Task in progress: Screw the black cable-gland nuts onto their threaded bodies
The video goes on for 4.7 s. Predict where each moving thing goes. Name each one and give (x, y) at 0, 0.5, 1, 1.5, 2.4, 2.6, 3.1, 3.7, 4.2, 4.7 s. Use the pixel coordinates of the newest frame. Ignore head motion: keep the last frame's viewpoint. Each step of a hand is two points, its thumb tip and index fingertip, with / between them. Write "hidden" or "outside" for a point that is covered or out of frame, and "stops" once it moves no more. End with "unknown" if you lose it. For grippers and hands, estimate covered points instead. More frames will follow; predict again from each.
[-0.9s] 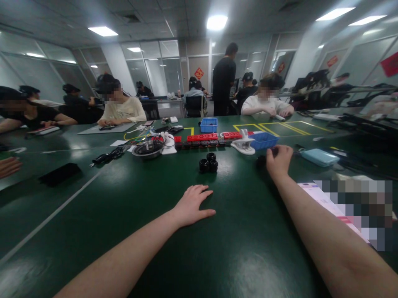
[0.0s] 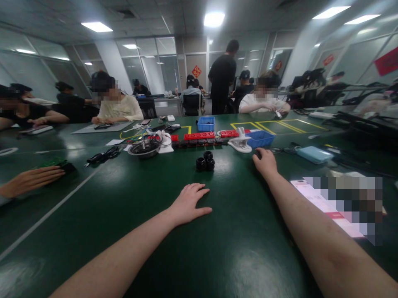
black cable gland with nut: (208, 156) (208, 156) (208, 156) (208, 156) (208, 156) (208, 156) (208, 156) (206, 157) (214, 157) (226, 161)
right hand: (255, 155)/(255, 150) (253, 157)/(254, 153) (254, 157)/(260, 148) (253, 155)/(257, 151) (264, 151)/(268, 146) (242, 158)/(246, 149) (220, 160)/(223, 151) (200, 147)/(199, 155) (208, 149)/(208, 149) (220, 153)/(221, 153)

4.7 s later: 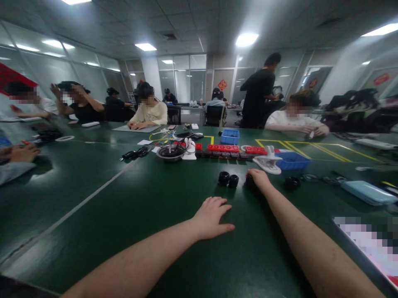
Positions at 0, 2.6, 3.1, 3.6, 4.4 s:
black cable gland with nut: (251, 180) hidden hidden (229, 218) (226, 220)

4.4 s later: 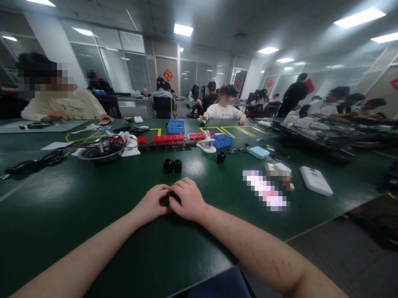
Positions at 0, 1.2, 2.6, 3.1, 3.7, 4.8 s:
right hand: (170, 199)/(168, 194) (178, 187)/(178, 174) (173, 199)/(171, 193) (167, 204)/(164, 198) (167, 212)/(171, 215) (174, 196)/(174, 183)

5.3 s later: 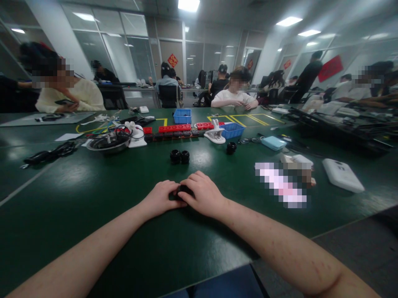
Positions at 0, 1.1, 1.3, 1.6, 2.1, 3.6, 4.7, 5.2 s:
right hand: (180, 194)/(182, 187) (178, 199)/(175, 194) (174, 206)/(173, 202) (175, 207)/(181, 211) (188, 182)/(188, 184) (180, 192)/(182, 189) (174, 206)/(181, 207) (186, 181)/(189, 185)

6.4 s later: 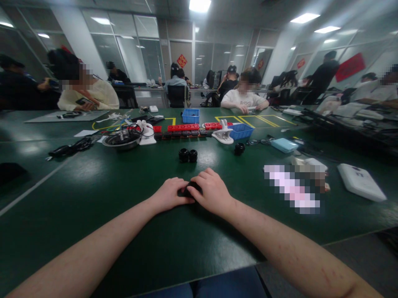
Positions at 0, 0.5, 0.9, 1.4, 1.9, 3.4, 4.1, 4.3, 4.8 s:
right hand: (189, 187)/(192, 185) (187, 190)/(191, 185) (184, 195)/(188, 186) (180, 204)/(184, 199) (180, 209)/(184, 207) (190, 191)/(191, 181) (188, 190)/(192, 178) (190, 188)/(193, 182) (190, 187)/(192, 182)

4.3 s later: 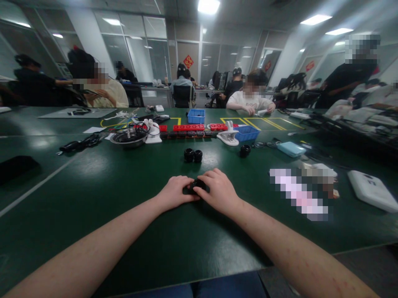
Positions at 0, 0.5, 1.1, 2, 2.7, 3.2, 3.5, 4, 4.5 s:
right hand: (195, 188)/(198, 183) (195, 187)/(198, 182) (192, 192)/(191, 184) (199, 181)/(207, 191) (196, 185)/(197, 175) (194, 192)/(194, 182) stops

